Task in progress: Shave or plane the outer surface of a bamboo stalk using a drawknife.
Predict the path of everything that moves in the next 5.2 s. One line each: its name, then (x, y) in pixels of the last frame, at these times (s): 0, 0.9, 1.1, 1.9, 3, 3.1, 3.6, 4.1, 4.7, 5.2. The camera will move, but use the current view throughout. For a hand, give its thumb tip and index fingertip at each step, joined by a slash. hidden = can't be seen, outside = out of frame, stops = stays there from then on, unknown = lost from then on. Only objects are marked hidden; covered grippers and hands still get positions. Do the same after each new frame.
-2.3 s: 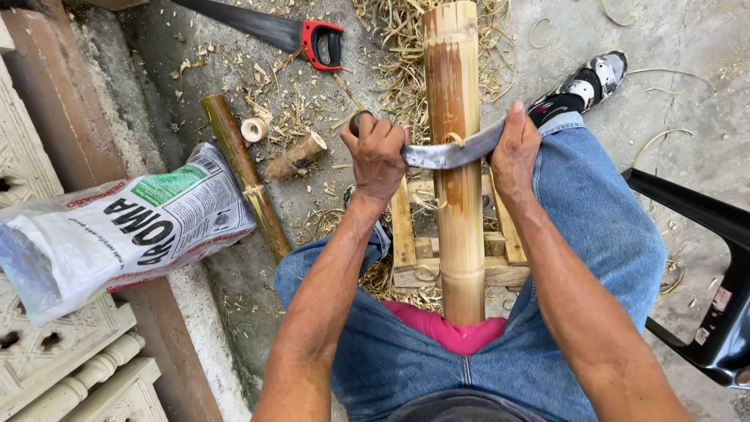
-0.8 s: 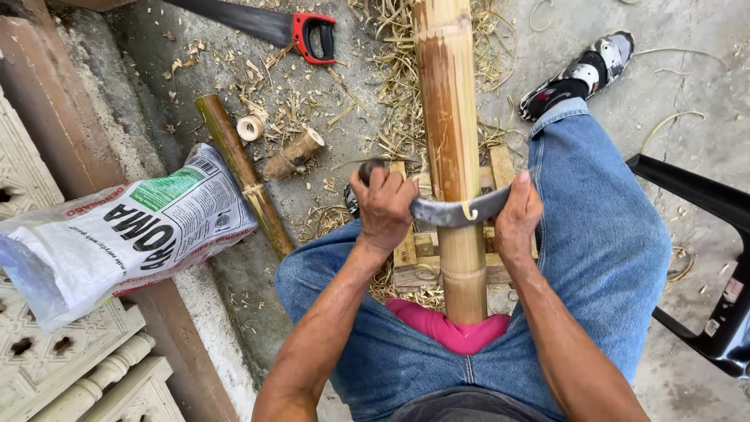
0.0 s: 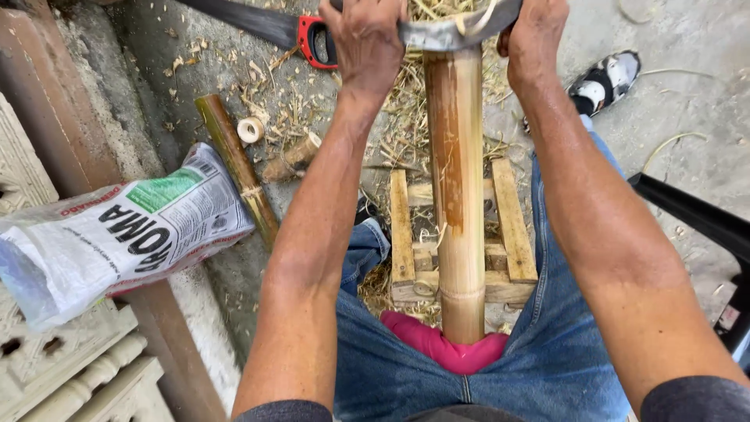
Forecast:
curved steel knife with dark handle: (436, 36) (443, 138) (430, 57) (463, 250) (441, 108) (440, 179) (442, 248) (430, 102) (439, 188) (442, 237)
left hand: outside/(393, 28) (407, 101)/(398, 116) (391, 19)/(388, 35) (437, 222)/(427, 232) (407, 87)/(403, 95) (409, 154)/(403, 164) (408, 221)/(398, 231) (393, 69)/(388, 86) (406, 167)/(400, 176) (409, 211)/(399, 222)
right hand: outside/(514, 11) (538, 87)/(514, 115) outside/(497, 21) (540, 216)/(517, 234) (536, 31)/(519, 67) (529, 116)/(511, 146) (519, 204)/(502, 228) (525, 28)/(509, 70) (522, 122)/(507, 154) (523, 190)/(509, 214)

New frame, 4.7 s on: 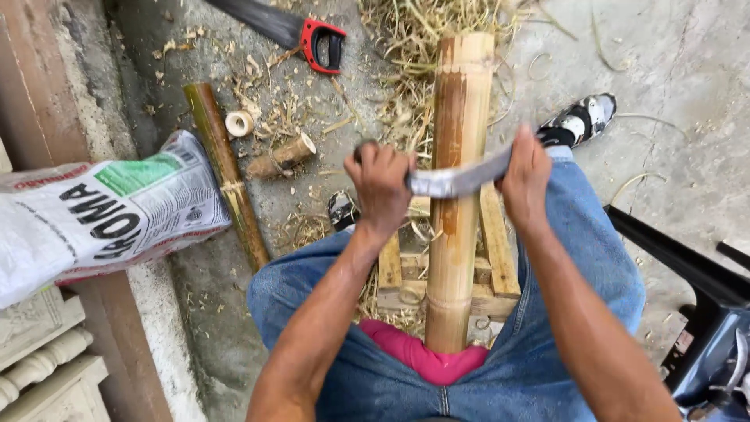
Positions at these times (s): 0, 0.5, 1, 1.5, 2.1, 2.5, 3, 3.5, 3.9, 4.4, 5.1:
curved steel knife with dark handle: (443, 183) (440, 232) (446, 69) (444, 198) (442, 177) (443, 50) (444, 264) (440, 164) (445, 35) (442, 276) (441, 30)
left hand: (414, 158)/(407, 168) (411, 202)/(400, 213) (411, 35)/(408, 54) (413, 173)/(404, 184) (411, 148)/(403, 160) (411, 24)/(410, 36) (414, 236)/(404, 245) (409, 133)/(403, 148) (409, 10)/(407, 25) (415, 243)/(403, 251) (405, 1)/(407, 16)
right hand: (528, 128)/(510, 157) (521, 193)/(504, 216) outside/(529, 37) (525, 144)/(512, 176) (528, 129)/(512, 157) outside/(529, 24) (516, 228)/(507, 249) (527, 108)/(513, 142) outside/(526, 13) (516, 247)/(496, 264) outside/(529, 21)

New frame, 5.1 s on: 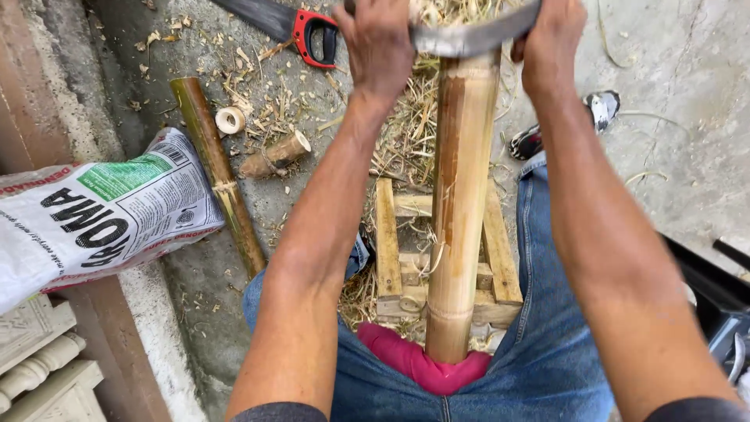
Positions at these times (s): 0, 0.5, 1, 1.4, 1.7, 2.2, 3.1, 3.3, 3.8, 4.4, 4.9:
curved steel knife with dark handle: (448, 42) (453, 237) (460, 26) (419, 61) (418, 85) (451, 144) (452, 247) (449, 203) (458, 75) (458, 28) (447, 281)
left hand: (410, 12)/(413, 27) (425, 201)/(413, 211) outside/(421, 2) (439, 106)/(443, 130) (444, 127)/(453, 151) (422, 165)/(412, 185) (424, 207)/(410, 217) (426, 164)/(409, 176) (428, 27)/(415, 44) (431, 0)/(420, 15) (420, 245)/(406, 255)
right hand: outside/(538, 33) (536, 205)/(514, 225) outside/(538, 27) (443, 227)/(488, 193) (444, 241)/(470, 207) (518, 218)/(502, 209) (535, 220)/(515, 245) (540, 173)/(519, 200) (563, 12)/(540, 54) outside/(547, 9) (518, 253)/(498, 273)

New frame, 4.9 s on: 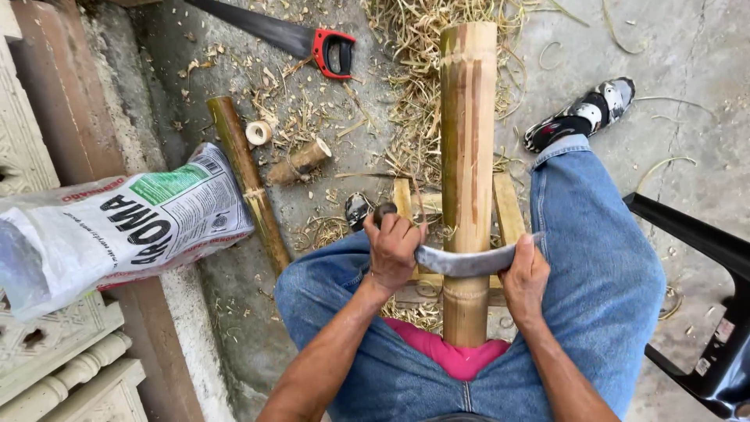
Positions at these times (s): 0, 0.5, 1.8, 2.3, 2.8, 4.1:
curved steel knife with dark handle: (457, 264) (451, 133) (453, 175) (451, 10) (462, 255) (457, 59)
left hand: (428, 228)/(415, 239) (420, 92)/(409, 110) (426, 135)/(414, 149) outside/(411, 4) (438, 218)/(426, 228) (426, 10)/(422, 26)
right hand: (527, 234)/(509, 256) (542, 88)/(522, 119) (542, 143)/(521, 163) outside/(534, 1) (533, 225)/(518, 248) (547, 17)/(530, 45)

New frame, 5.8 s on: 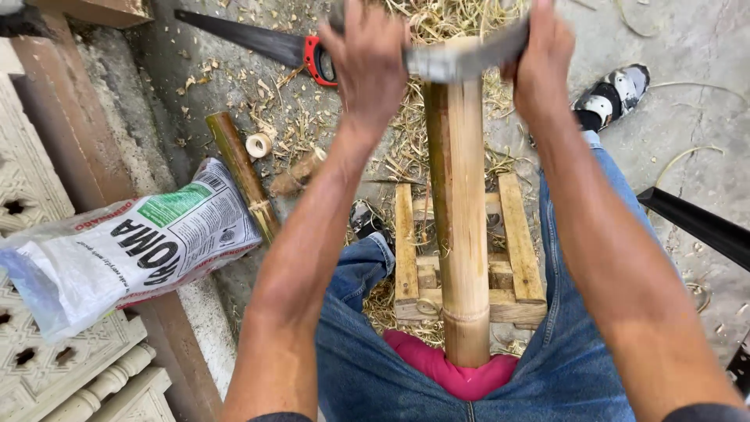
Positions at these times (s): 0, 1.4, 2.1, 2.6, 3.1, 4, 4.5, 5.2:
curved steel knife with dark handle: (438, 63) (451, 26) (463, 253) (450, 131) (457, 76) (333, 283) (354, 284) (360, 279)
thick, partly shaved bamboo stalk: (461, 203) (461, 203) (461, 203) (461, 203) (461, 203) (483, 227) (495, 223) (493, 217)
right hand: (534, 11)/(519, 44) outside/(531, 18) (541, 219)/(518, 241) (546, 91)/(524, 118) (556, 22)/(527, 55) (458, 300)/(516, 265) (463, 292)/(525, 267) (469, 296)/(505, 256)

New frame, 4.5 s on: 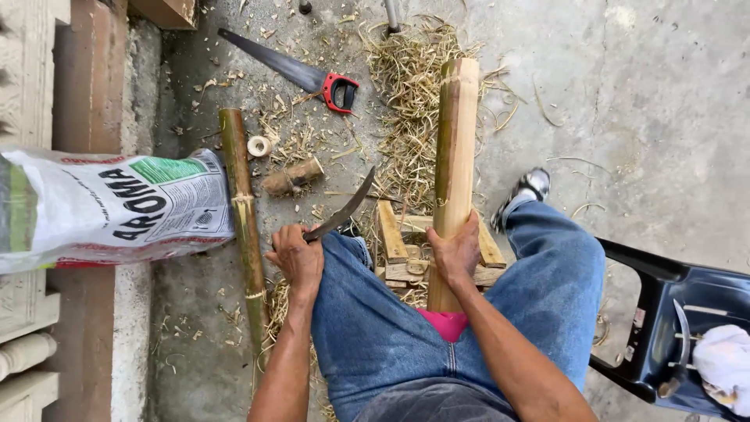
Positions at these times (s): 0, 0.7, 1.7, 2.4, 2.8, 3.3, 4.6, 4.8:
curved steel knife with dark handle: (340, 216) (342, 221) (295, 218) (366, 181) (444, 235) (442, 231) (436, 241) (438, 229)
left hand: (318, 229)/(307, 233) (316, 242)/(307, 237) (293, 235)/(288, 246) (344, 217)/(340, 214) (422, 223)/(411, 226) (423, 207)/(410, 212) (413, 207)/(403, 216) (416, 194)/(406, 200)
right hand: (429, 230)/(476, 209) (432, 237)/(459, 216) (433, 230)/(473, 214) (433, 229)/(468, 215) (515, 222)/(489, 233) (502, 206)/(485, 226) (491, 218)/(476, 237) (494, 208)/(478, 227)

